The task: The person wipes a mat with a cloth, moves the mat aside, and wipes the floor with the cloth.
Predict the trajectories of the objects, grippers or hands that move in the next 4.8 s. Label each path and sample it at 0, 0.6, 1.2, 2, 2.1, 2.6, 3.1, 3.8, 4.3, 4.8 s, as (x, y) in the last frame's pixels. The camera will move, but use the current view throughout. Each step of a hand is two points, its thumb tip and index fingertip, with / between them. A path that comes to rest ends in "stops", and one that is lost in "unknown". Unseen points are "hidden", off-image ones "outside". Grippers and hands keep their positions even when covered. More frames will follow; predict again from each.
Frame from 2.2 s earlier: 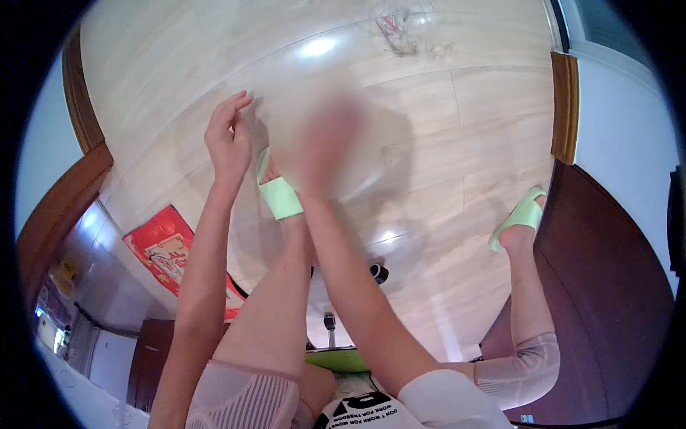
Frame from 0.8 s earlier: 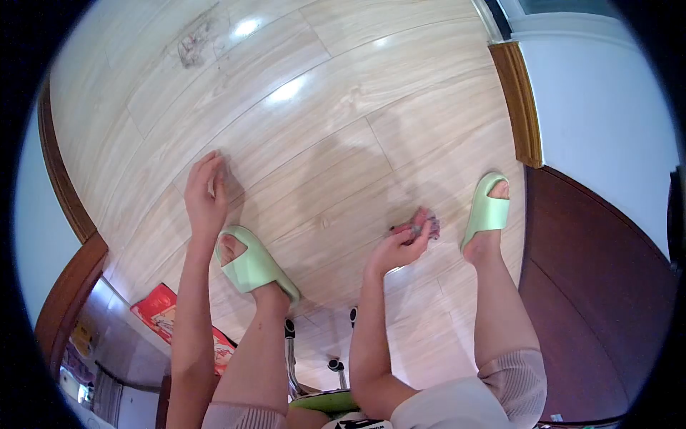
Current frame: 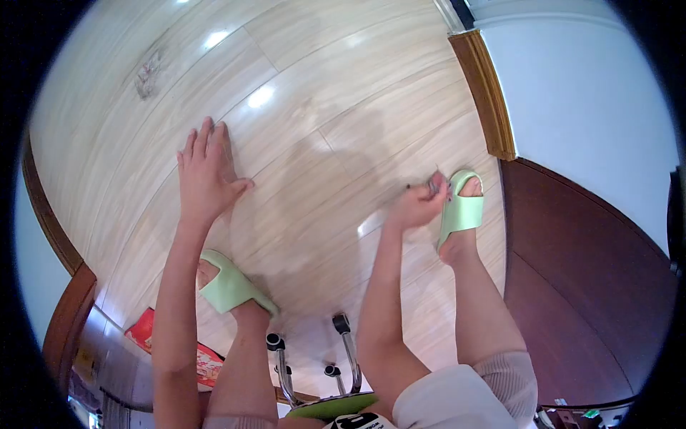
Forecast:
pink and grey cloth: (436, 184) (471, 136) (464, 101) (447, 5) outside (403, 34) (319, 24) (288, 60) (288, 60) (176, 43)
left hand: (241, 186)/(219, 124) (259, 166)/(228, 98) (251, 168)/(224, 104) (257, 165)/(224, 101) (257, 164)/(223, 101) (256, 160)/(224, 102) (247, 151)/(223, 103) (141, 160)/(141, 133) (83, 114)/(100, 89) (139, 130)/(146, 114)
right hand: (430, 189)/(442, 178) (455, 139)/(465, 125) (448, 102)/(462, 89) (423, 13)/outside outside (377, 46)/(381, 20) (304, 48)/(304, 21) (275, 84)/(267, 63) (282, 91)/(271, 62) (179, 67)/(179, 42)

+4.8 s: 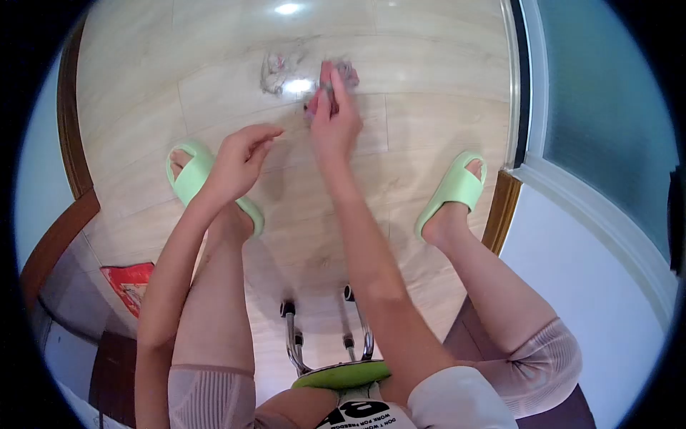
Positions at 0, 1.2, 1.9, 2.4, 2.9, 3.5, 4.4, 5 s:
pink and grey cloth: (337, 82) (404, 128) (337, 149) outside outside outside (255, 21) (218, 87)
left hand: (268, 142)/(279, 130) (250, 119)/(259, 108) (202, 115)/(211, 102) (188, 109)/(197, 94) (191, 107)/(200, 94) outside/(271, 11) (164, 99)/(171, 87) (146, 121)/(151, 108)
right hand: (329, 108)/(339, 82) (384, 130)/(400, 112) (319, 149)/(344, 133) (294, 9)/outside outside outside (277, 32)/(252, 32) (235, 93)/(219, 96)

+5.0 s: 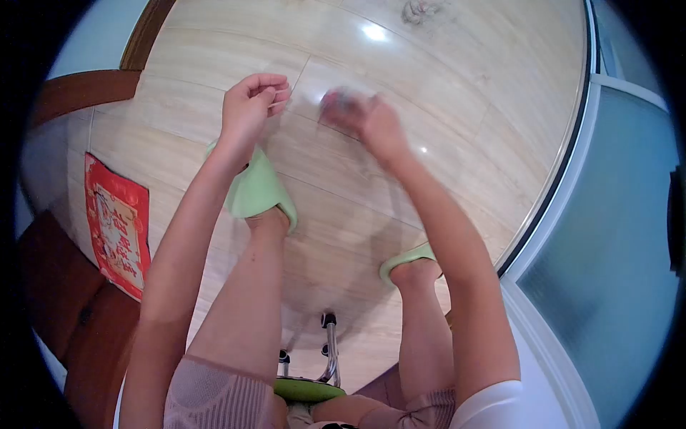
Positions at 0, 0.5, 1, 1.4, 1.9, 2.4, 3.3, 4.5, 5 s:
pink and grey cloth: (342, 107) (387, 164) (296, 216) (347, 57) (291, 143) (273, 133) (284, 54) (294, 15) (183, 81)
left hand: (272, 86)/(282, 77) (245, 84)/(255, 77) (245, 100)/(258, 94) (230, 125)/(242, 117) (219, 147)/(230, 137) (213, 140)/(225, 130) (181, 148)/(189, 136) (178, 145)/(185, 134) (149, 145)/(150, 129)
right hand: (351, 125)/(337, 116) (409, 170)/(388, 164) (309, 225)/(297, 215) (343, 78)/(330, 71) (299, 156)/(299, 149) (285, 148)/(279, 144) (284, 64)/(286, 58) (290, 19)/(292, 13) (188, 91)/(181, 91)

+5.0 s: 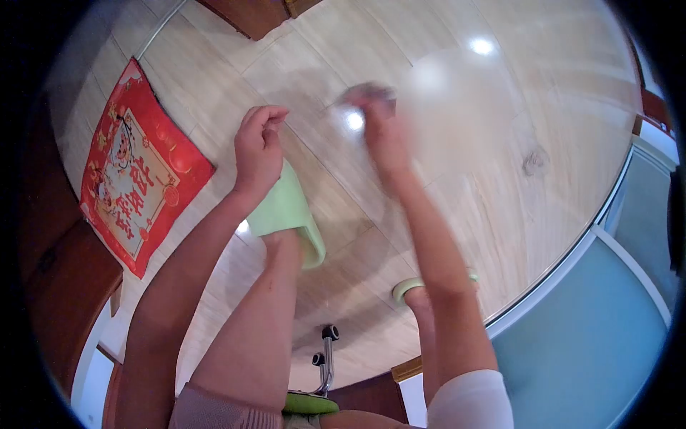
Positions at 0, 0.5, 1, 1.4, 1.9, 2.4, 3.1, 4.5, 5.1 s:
pink and grey cloth: (370, 99) (277, 89) (466, 43) (306, 22) (222, 80) (483, 20) outside outside (411, 7)
left hand: (268, 128)/(281, 110) (258, 120)/(264, 103) (282, 102)/(290, 89) (268, 108)/(270, 96) (283, 156)/(285, 144) (309, 88)/(315, 68) (379, 37)/(376, 5) stops
right hand: (370, 116)/(359, 106) (295, 105)/(285, 95) (457, 49)/(453, 39) (315, 38)/(305, 31) (241, 92)/(229, 88) (466, 27)/(470, 18) outside outside (424, 20)/(415, 8)

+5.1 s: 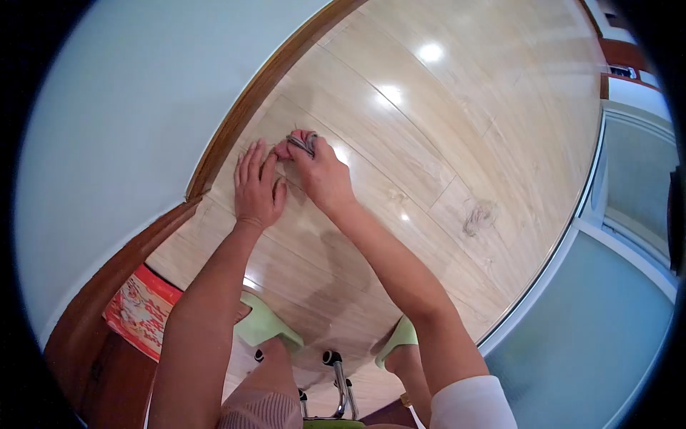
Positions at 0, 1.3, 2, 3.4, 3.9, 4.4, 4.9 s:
pink and grey cloth: (299, 144) (327, 225) (368, 278) (454, 232) (412, 262) (394, 261) (374, 260)
left hand: (280, 179)/(274, 148) (275, 172)/(272, 147) (346, 220)/(352, 187) (367, 239)/(391, 191) (367, 236)/(393, 188) (396, 289)/(428, 278) (369, 265)/(375, 249)
right hand: (315, 154)/(303, 142) (343, 233)/(332, 226) (378, 288)/(366, 283) (451, 242)/(452, 237) (412, 271)/(416, 264) (404, 276)/(406, 264) (445, 282)/(464, 275)

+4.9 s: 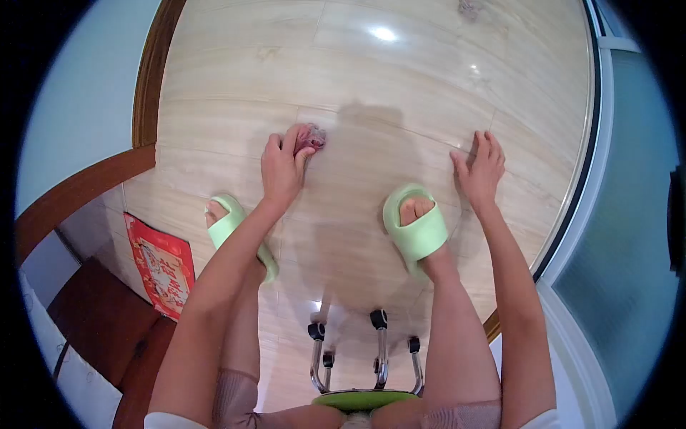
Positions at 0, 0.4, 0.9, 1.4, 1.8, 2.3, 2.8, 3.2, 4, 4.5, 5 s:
pink and grey cloth: (310, 137) (330, 85) (363, 48) (370, 83) (299, 148) (345, 20) (411, 19) (447, 54) (463, 75) (451, 119) (420, 157)
left hand: (308, 146)/(301, 123) (326, 97)/(322, 84) (361, 59)/(356, 48) (370, 93)/(370, 80) (299, 145)/(303, 132) (339, 29)/(341, 17) (395, 25)/(404, 16) (434, 57)/(444, 46) (451, 77)/(457, 67) (435, 117)/(445, 109) (409, 153)/(421, 148)
right hand: (454, 150)/(477, 130) (453, 155)/(478, 125) (451, 155)/(473, 121) (458, 154)/(478, 120) (458, 155)/(477, 119) (459, 157)/(477, 120) (468, 156)/(489, 123) (511, 183)/(541, 194) (509, 180)/(539, 194) (508, 186)/(537, 199) (508, 203)/(533, 212)

